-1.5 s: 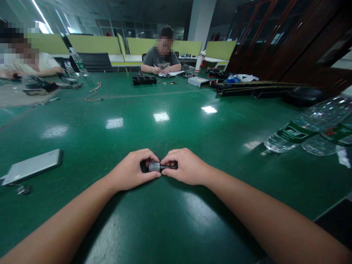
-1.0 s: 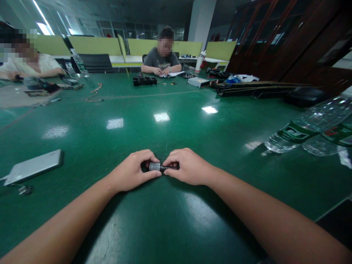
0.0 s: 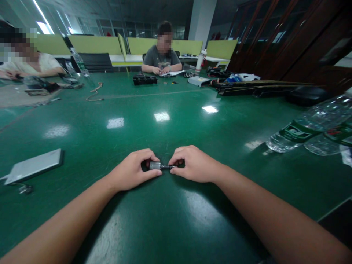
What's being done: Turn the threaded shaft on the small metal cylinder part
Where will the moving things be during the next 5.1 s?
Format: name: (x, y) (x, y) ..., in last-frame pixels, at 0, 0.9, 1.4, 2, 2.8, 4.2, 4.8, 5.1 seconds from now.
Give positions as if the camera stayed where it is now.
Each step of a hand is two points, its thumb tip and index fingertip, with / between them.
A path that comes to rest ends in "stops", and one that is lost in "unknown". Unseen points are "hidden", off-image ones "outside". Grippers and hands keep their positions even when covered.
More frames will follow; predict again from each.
black coil spring: (175, 166) (183, 165) (170, 166) (169, 166) (172, 167) (180, 166) (182, 166) (176, 167)
right hand: (173, 171)/(169, 168) (183, 170)/(179, 169) (166, 172)/(162, 167) (166, 170)/(162, 168) (170, 171)/(166, 169) (177, 172)/(174, 169) (181, 172)/(177, 169) (175, 173)/(172, 169)

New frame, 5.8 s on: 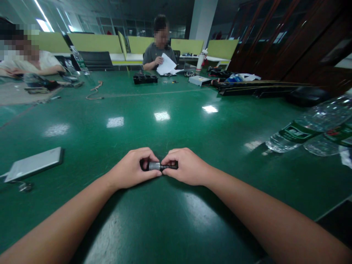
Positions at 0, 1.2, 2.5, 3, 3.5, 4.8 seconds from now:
black coil spring: (168, 166) (171, 167) (176, 167) (184, 164) (179, 165) (171, 166)
right hand: (164, 172)/(161, 169) (170, 172)/(167, 169) (175, 172)/(171, 169) (183, 170)/(179, 168) (175, 172)/(172, 168) (169, 170)/(165, 169)

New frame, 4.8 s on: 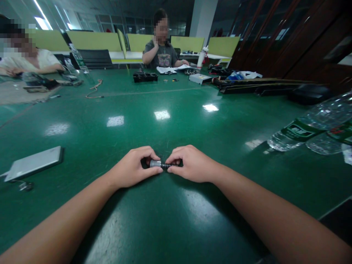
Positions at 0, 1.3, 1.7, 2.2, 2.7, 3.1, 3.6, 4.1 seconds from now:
black coil spring: (171, 165) (181, 164) (183, 162) (171, 165) (169, 165) (169, 165) (170, 166) (172, 165)
right hand: (169, 170)/(165, 168) (179, 169)/(175, 166) (182, 169)/(178, 166) (169, 169)/(165, 166) (165, 170)/(161, 167) (167, 170)/(163, 168) (169, 170)/(164, 167) (171, 170)/(167, 167)

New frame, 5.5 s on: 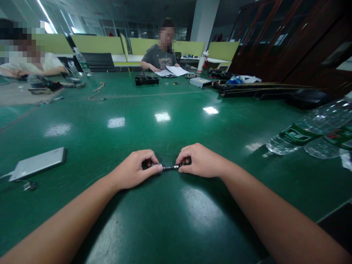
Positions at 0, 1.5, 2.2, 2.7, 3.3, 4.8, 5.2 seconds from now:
small metal cylinder with shaft: (159, 166) (154, 162) stops
black coil spring: (183, 165) (169, 163) (170, 164) (171, 164) (172, 164) (180, 164) (170, 163)
left hand: (162, 168)/(158, 169) (161, 171)/(159, 162) (163, 172)/(165, 163) stops
right hand: (181, 170)/(177, 168) (163, 168)/(160, 164) (167, 168)/(163, 166) (168, 168)/(164, 166) (169, 169)/(166, 166) (176, 169)/(173, 165) (167, 167)/(163, 164)

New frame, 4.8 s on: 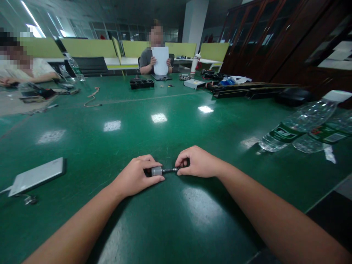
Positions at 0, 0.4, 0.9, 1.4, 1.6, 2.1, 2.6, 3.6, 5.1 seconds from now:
black coil spring: (181, 169) (172, 169) (171, 170) (172, 170) (172, 171) (173, 170) (175, 170) (182, 168) (171, 170)
right hand: (178, 174)/(175, 170) (169, 173)/(165, 170) (169, 174)/(164, 172) (170, 175)/(166, 172) (170, 176)/(167, 172) (171, 176)/(169, 173) (172, 175)/(170, 172) (179, 173)/(177, 170) (170, 175)/(165, 172)

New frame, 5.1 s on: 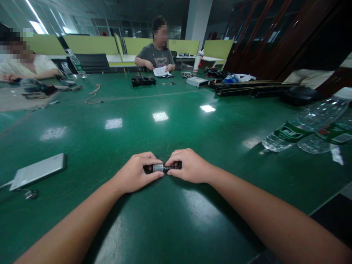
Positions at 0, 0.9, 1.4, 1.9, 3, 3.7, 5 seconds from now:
black coil spring: (171, 168) (174, 168) (175, 166) (178, 166) (185, 164) (172, 167) (174, 167)
right hand: (170, 172)/(165, 170) (172, 173)/(170, 169) (173, 172)/(171, 168) (175, 171)/(173, 168) (183, 170)/(179, 166) (170, 171)/(165, 167) (172, 172)/(168, 169)

